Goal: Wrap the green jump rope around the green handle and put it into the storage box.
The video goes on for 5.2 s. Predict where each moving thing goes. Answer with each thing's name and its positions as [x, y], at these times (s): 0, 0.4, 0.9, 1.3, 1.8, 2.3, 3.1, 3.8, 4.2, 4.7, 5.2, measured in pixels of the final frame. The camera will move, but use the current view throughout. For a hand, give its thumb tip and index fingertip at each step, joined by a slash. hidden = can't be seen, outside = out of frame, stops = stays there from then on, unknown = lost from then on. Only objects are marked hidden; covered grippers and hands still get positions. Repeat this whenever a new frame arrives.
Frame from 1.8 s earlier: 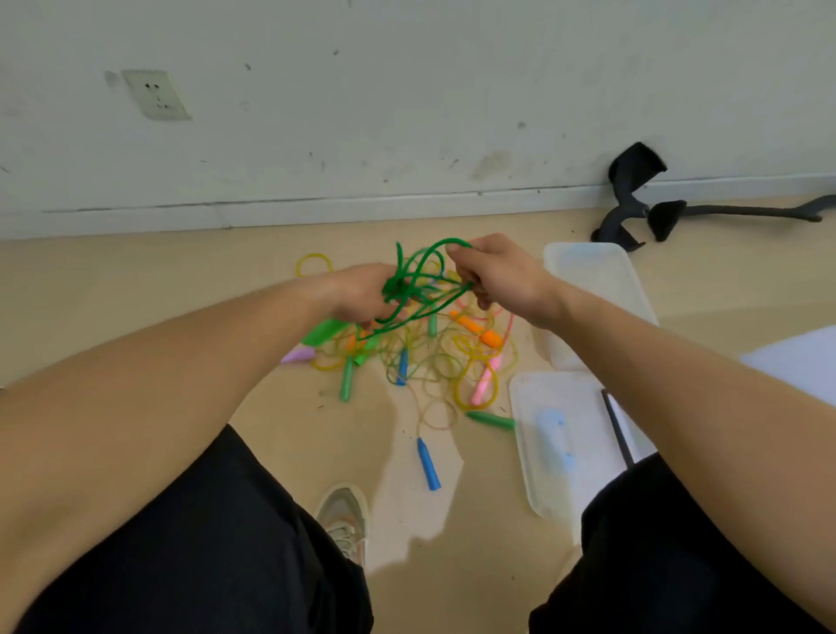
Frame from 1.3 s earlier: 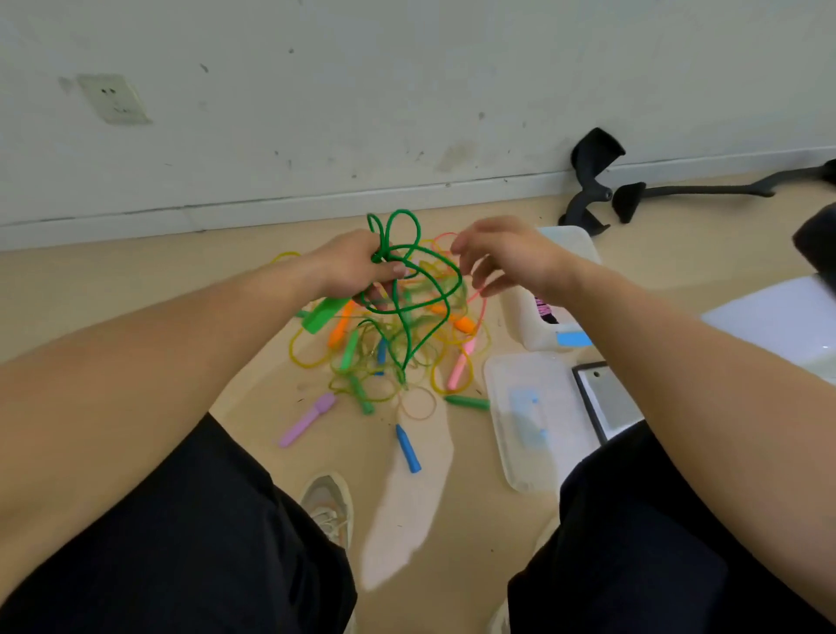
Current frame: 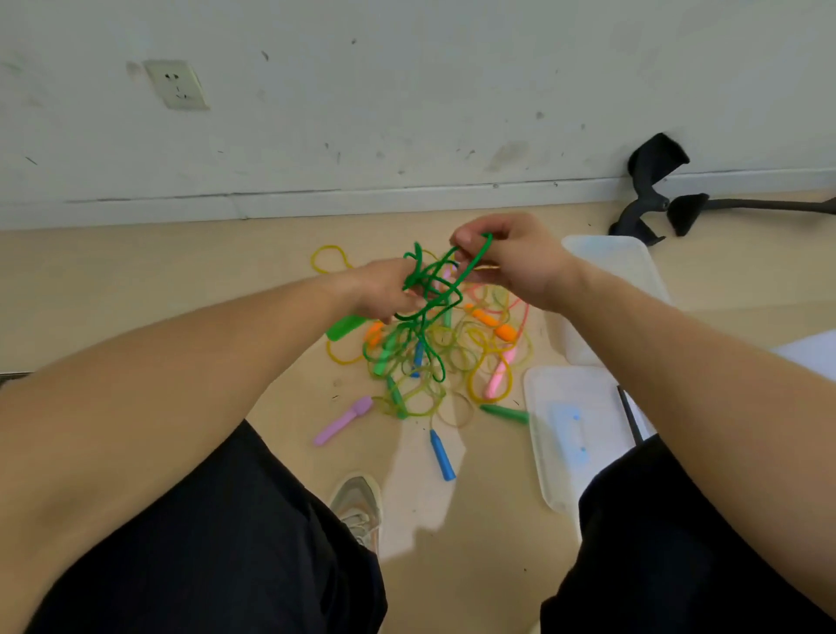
green jump rope: [415, 298] [433, 291] [373, 228] [387, 257] [467, 273] [449, 270] [435, 271] [475, 338] [493, 325] [467, 328] [453, 325]
left hand: [422, 302]/[423, 289] [442, 275]/[444, 285] [380, 174]/[386, 186] [364, 250]/[372, 242] [474, 291]/[474, 282] [475, 248]/[478, 270] [433, 276]/[418, 285] [476, 255]/[497, 254] [527, 242]/[537, 237] [505, 292]/[535, 251] [485, 280]/[513, 263]
right hand: [457, 244]/[454, 247] [492, 245]/[489, 223] [401, 327]/[404, 337] [432, 228]/[452, 258] [479, 182]/[485, 199] [509, 202]/[509, 212] [527, 287]/[529, 302] [534, 258]/[534, 270] [522, 238]/[530, 245] [520, 226]/[509, 250] [497, 236]/[524, 277]

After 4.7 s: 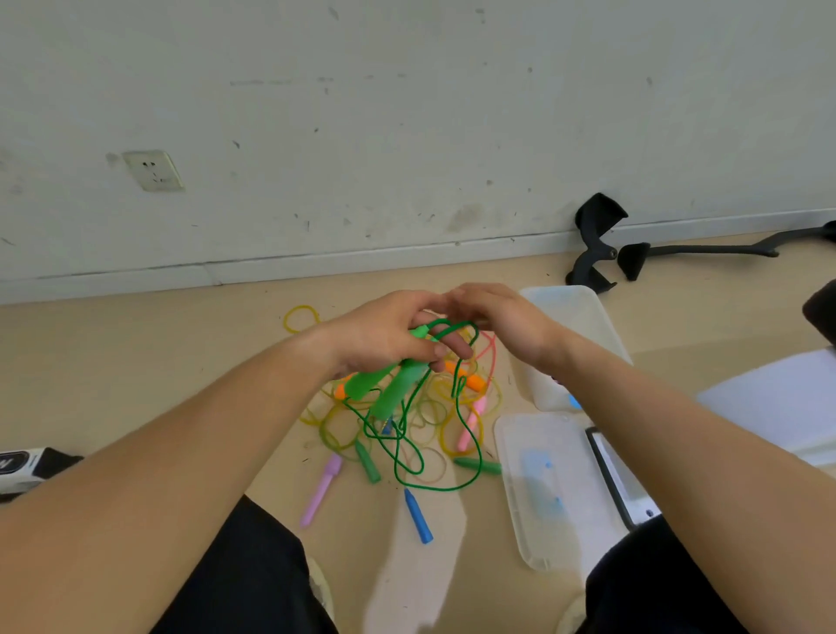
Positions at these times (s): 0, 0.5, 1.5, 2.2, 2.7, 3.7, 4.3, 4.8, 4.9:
green jump rope: [409, 390] [394, 388] [412, 370] [404, 365] [414, 350] [402, 324] [418, 341] stops
left hand: [441, 354]/[466, 315] [421, 345]/[445, 328] [403, 283]/[420, 281] [383, 266]/[390, 253] [407, 293]/[415, 254] [414, 282]/[410, 239] [424, 302]/[447, 256] [435, 287]/[455, 244] [432, 289]/[454, 244]
right hand: [450, 294]/[445, 314] [428, 305]/[455, 339] [433, 302]/[439, 338] [397, 343]/[397, 360] [419, 345]/[423, 350] [406, 382]/[427, 396] [442, 362]/[411, 337] [398, 376]/[377, 364] [397, 372]/[382, 371]

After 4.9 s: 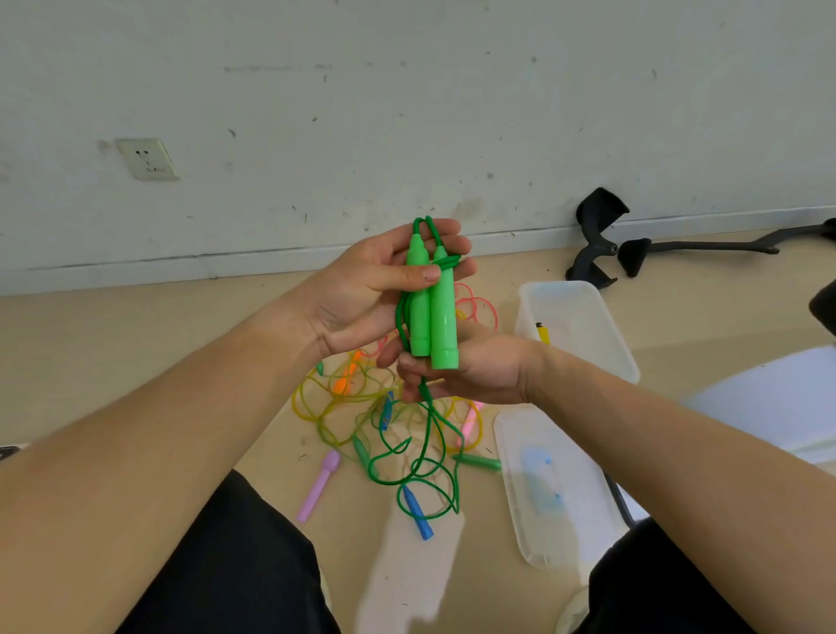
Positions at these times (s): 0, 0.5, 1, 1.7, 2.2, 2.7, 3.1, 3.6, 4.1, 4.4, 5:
green jump rope: [426, 333] [422, 355] [422, 364] [432, 357] [432, 360] [432, 359] [416, 351] [423, 362] [419, 370] [415, 358] [404, 339]
left hand: [437, 280]/[460, 234] [417, 325]/[448, 286] [420, 344]/[454, 310] [450, 304]/[448, 285] [456, 314]/[455, 296] [441, 311]/[453, 309] [433, 293]/[446, 287] [447, 316]/[442, 303] [448, 340]/[441, 330] [443, 318]/[438, 314] [416, 302]/[404, 285]
right hand: [399, 366]/[384, 364] [426, 330]/[432, 337] [438, 299]/[447, 313] [448, 303]/[449, 294] [463, 301]/[465, 294] [474, 300]/[462, 297] [437, 308]/[441, 307] [452, 311]/[451, 318] [447, 330]/[488, 339] [457, 317]/[466, 313] [459, 295]/[455, 277]

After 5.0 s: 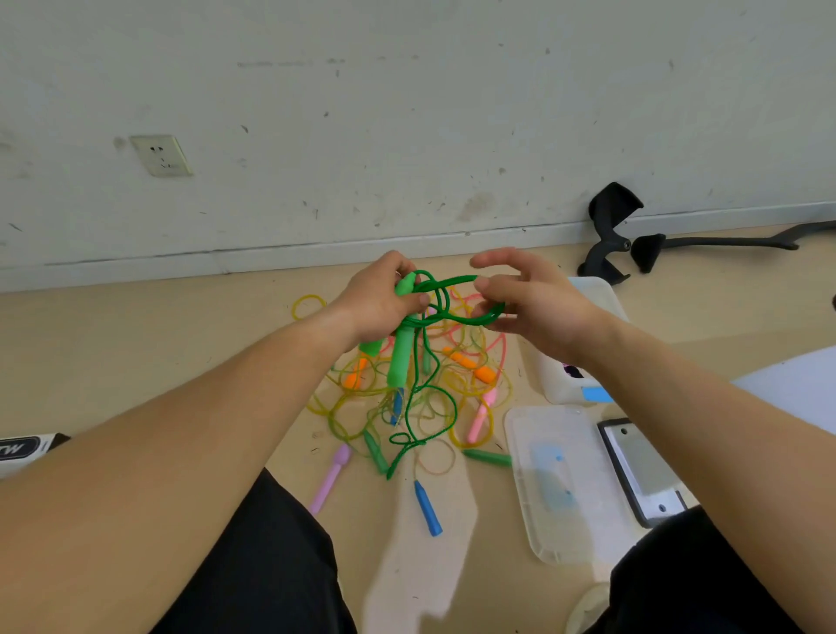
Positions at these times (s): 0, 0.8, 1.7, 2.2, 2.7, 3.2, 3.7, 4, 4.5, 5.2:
green jump rope: [418, 333] [397, 326] [383, 309] [390, 317] [391, 302] [392, 296] [378, 298] [396, 295] [401, 303] [415, 298]
left hand: [430, 297]/[418, 280] [391, 275]/[389, 261] [360, 262]/[349, 245] [366, 266]/[358, 248] [356, 265]/[347, 248] [350, 269]/[347, 256] [323, 258]/[318, 243] [338, 256]/[335, 240] [400, 265]/[398, 249] [402, 267]/[404, 253]
right hand: [474, 289]/[469, 271] [477, 328]/[451, 279] [469, 302]/[444, 287] [507, 341]/[499, 331] [514, 278]/[511, 294] [513, 334]/[540, 329] [504, 340]/[505, 334] [563, 343]/[551, 325] [430, 330]/[444, 299] [449, 295]/[442, 311]

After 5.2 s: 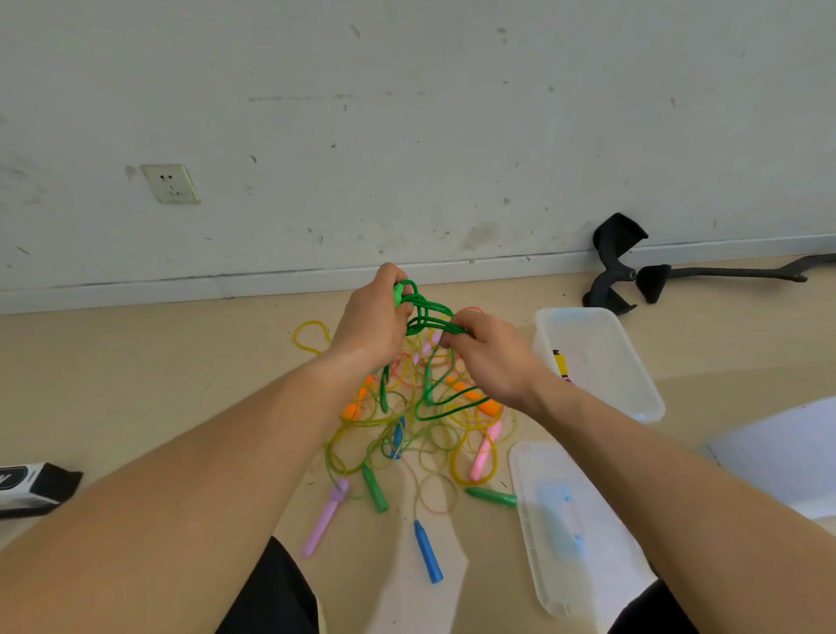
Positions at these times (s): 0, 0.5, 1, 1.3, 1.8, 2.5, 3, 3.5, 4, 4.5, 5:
green jump rope: [418, 333] [419, 333] [427, 344] [442, 350] [448, 366] [457, 369] [470, 370] [477, 360] [474, 380] [466, 388] [461, 386]
left hand: [405, 301]/[407, 287] [379, 295]/[378, 281] [382, 291]/[379, 277] [431, 309]/[432, 293] [412, 301]/[409, 283] [458, 318]/[459, 301] [476, 299]/[480, 303] [472, 287]/[482, 286] [477, 341]/[455, 336] [461, 348]/[451, 342] [442, 347]/[429, 345]
right hand: [453, 332]/[445, 349] [505, 399]/[542, 427] [551, 438]/[571, 464] [446, 401]/[458, 355] [466, 389]/[482, 409] [460, 350]/[459, 346] [434, 376]/[452, 376] [449, 351]/[469, 358] [458, 389]/[462, 378] [453, 386]/[456, 367] [472, 330]/[484, 352]

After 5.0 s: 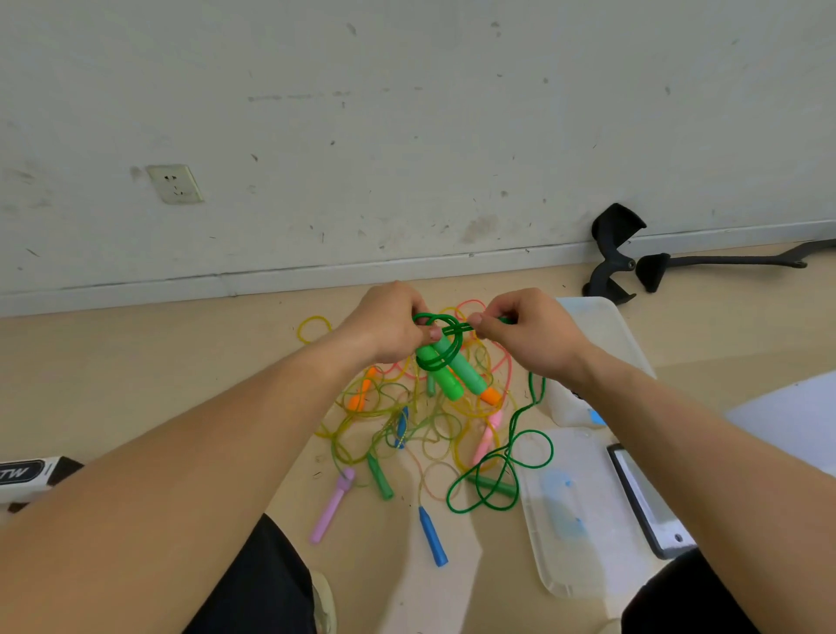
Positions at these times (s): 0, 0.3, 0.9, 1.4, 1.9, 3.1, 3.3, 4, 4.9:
green jump rope: [460, 369] [460, 369] [464, 361] [470, 362] [467, 368] [453, 380] [459, 370] [477, 322] [483, 360]
left hand: [441, 333]/[428, 330] [441, 332]/[432, 331] [435, 324]/[426, 330] [441, 322]/[436, 322] [443, 323]/[441, 322] [439, 339]/[432, 329] [440, 339]/[437, 324] [451, 291]/[441, 291] [457, 327]/[458, 313]
right hand: [469, 314]/[481, 335] [461, 312]/[481, 334] [465, 310]/[479, 327] [464, 382]/[485, 365] [467, 353]/[489, 361] [447, 335]/[479, 363] [496, 297]/[503, 322] [473, 321]/[474, 353] [471, 333]/[503, 320]

